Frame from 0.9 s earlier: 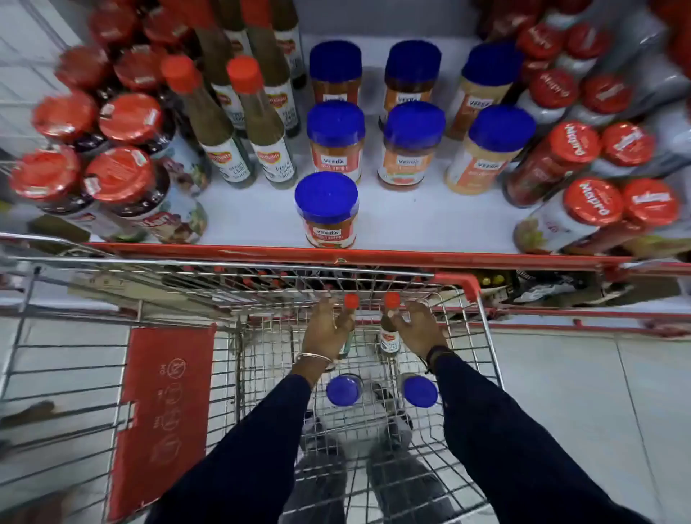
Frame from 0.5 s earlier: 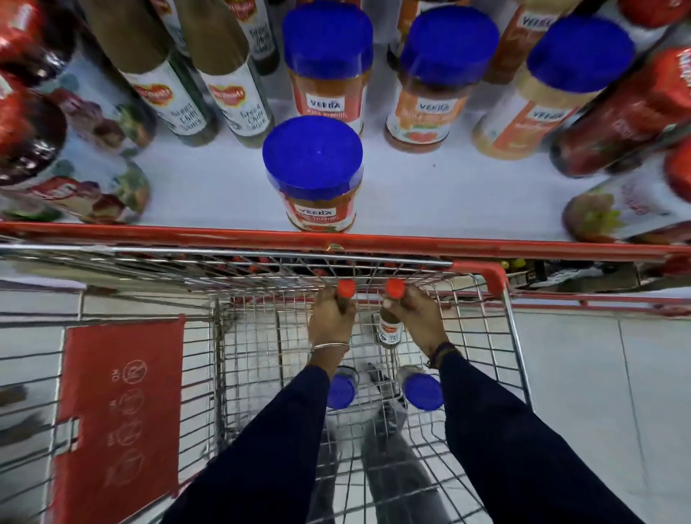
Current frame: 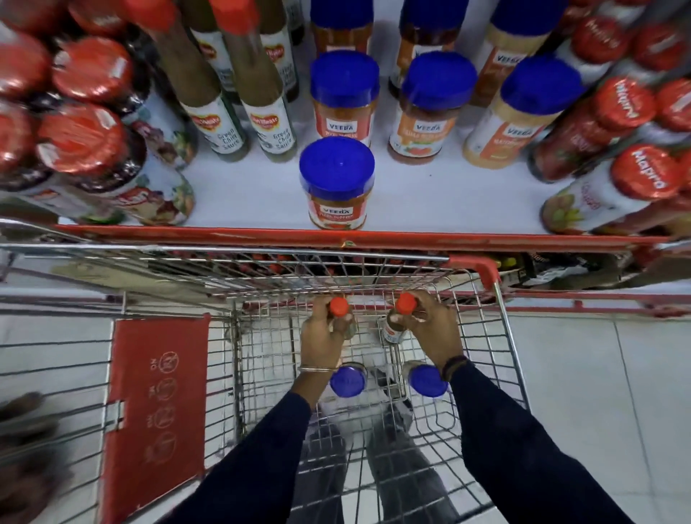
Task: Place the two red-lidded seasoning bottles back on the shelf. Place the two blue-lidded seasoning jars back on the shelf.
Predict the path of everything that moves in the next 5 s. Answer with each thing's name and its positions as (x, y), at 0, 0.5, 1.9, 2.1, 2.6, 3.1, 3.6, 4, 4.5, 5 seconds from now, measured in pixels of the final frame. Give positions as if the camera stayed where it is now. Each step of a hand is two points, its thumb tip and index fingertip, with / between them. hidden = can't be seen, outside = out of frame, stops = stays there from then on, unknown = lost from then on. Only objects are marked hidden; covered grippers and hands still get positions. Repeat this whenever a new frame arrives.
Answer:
red-capped green sauce bottle: (341, 319) (285, 314) (186, 165) stops
red-capped green sauce bottle: (398, 320) (372, 316) (259, 168) stops
blue-lidded jar with green label: (349, 379) (349, 379) (349, 379) (349, 379) (354, 379) (357, 377) (372, 339) (460, 223) (457, 181) (456, 187)
blue-lidded jar with orange label: (425, 378) (425, 378) (425, 378) (425, 378) (419, 374) (418, 376) (454, 342) (604, 212) (523, 183) (517, 190)
left hand: (345, 314)/(336, 302) (289, 306)/(269, 272) (140, 152)/(86, 77) (243, 255)/(219, 200) (365, 393)/(350, 344) (350, 393)/(355, 361) (375, 369)/(377, 317) (495, 267)/(489, 171) (482, 189)/(475, 130) (466, 192)/(474, 122)
right hand: (392, 319)/(402, 295) (359, 313)/(381, 265) (226, 161)/(262, 84) (301, 245)/(334, 179) (409, 380)/(420, 344) (430, 394)/(420, 362) (471, 371)/(456, 326) (606, 265)/(656, 174) (541, 199)/(534, 132) (536, 208)/(532, 133)

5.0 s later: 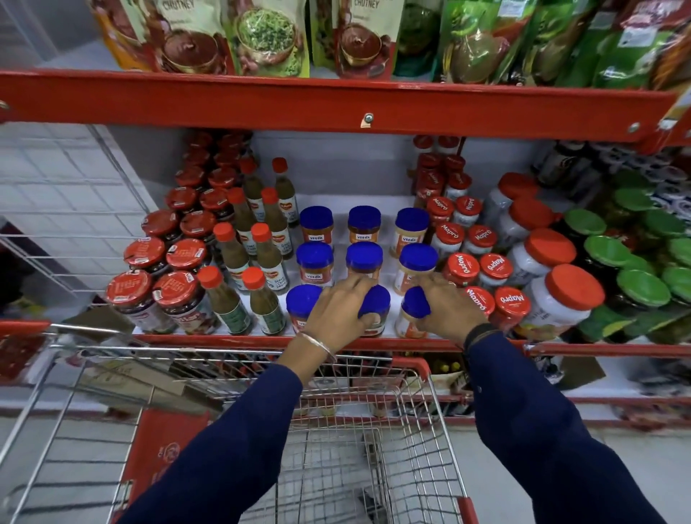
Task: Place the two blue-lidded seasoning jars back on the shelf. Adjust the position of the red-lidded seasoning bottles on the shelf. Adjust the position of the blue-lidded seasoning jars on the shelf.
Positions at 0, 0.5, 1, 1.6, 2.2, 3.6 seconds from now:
left hand: (374, 313)/(375, 278) (222, 287)/(213, 244) (225, 290)/(219, 263) (227, 293)/(213, 267) (227, 293)/(213, 270) (339, 315)/(347, 301)
right hand: (418, 322)/(412, 282) (248, 294)/(267, 267) (244, 295)/(254, 274) (245, 295)/(258, 277) (247, 297)/(256, 276) (401, 323)/(375, 306)

